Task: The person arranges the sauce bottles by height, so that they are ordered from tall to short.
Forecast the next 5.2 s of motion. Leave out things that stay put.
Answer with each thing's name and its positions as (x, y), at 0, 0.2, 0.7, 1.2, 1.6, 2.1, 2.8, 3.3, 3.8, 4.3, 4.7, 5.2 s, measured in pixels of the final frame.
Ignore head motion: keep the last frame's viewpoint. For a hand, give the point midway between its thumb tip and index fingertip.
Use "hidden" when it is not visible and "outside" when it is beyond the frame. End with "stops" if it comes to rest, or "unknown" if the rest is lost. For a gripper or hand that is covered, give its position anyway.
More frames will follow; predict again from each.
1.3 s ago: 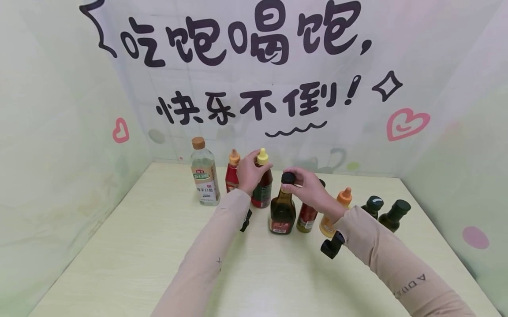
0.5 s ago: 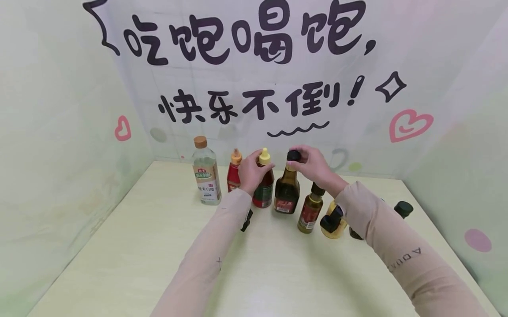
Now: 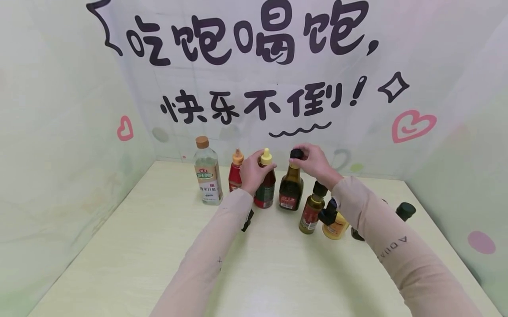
left hand: (272, 157) (272, 157) (272, 157) (272, 157) (272, 157) (273, 158) (270, 158) (268, 161) (279, 166) (311, 181) (328, 185) (328, 189)
right hand: (293, 155) (293, 154) (293, 156) (294, 157) (294, 157) (294, 159) (295, 156) (305, 154) (323, 162) (338, 171) (344, 180) (343, 192)

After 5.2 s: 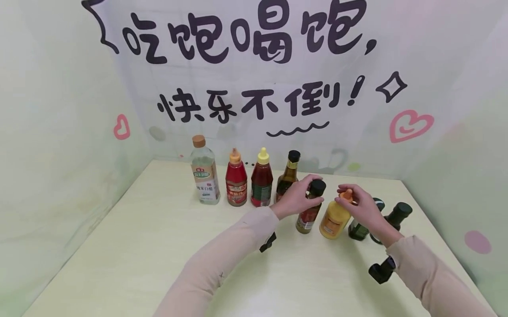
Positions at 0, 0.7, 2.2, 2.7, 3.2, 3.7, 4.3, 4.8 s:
small oil bottle with red label and black cap: (308, 212) (309, 210) (310, 203) (311, 195) (310, 192) (313, 192) stops
left hand: (325, 189) (322, 193) (322, 183) (321, 177) (320, 175) (323, 175) stops

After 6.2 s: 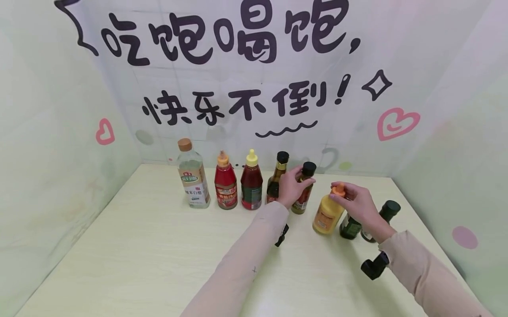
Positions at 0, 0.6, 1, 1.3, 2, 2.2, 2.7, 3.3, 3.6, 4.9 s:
yellow squeeze bottle with orange cap: (329, 211) (328, 195) stops
left hand: (313, 173) (313, 173) (314, 174) (314, 174) (314, 176) (314, 175) (311, 172) (311, 169) (320, 167) (374, 202)
right hand: (333, 190) (332, 173) (329, 172) (328, 173) (330, 173) (330, 174) (333, 167) (353, 162) (368, 163) (396, 195)

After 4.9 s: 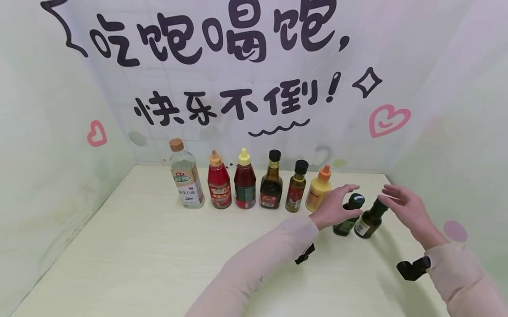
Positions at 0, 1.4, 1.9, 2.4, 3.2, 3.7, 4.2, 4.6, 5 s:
square dark green bottle with glossy cap: (348, 217) (348, 217) (347, 217) (347, 216) (342, 207) (345, 201) stops
left hand: (365, 199) (364, 202) (361, 203) (360, 204) (352, 194) (354, 189) stops
right hand: (386, 191) (380, 201) stops

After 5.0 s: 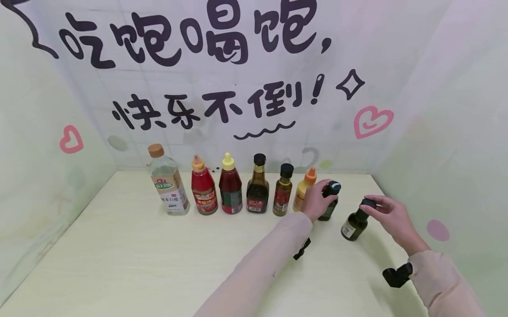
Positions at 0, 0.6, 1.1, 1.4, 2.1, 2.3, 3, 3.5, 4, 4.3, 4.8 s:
round dark green bottle with white label: (356, 222) (355, 222) (356, 222) (356, 222) (355, 219) (354, 217) (352, 208) (348, 204) stops
left hand: (339, 189) (339, 189) (338, 188) (338, 189) (338, 189) (338, 189) (336, 189) (333, 189) (332, 192) (330, 193) (326, 197)
right hand: (365, 204) (365, 203) (365, 203) (365, 203) (368, 199) (369, 195) (363, 186) (356, 183) stops

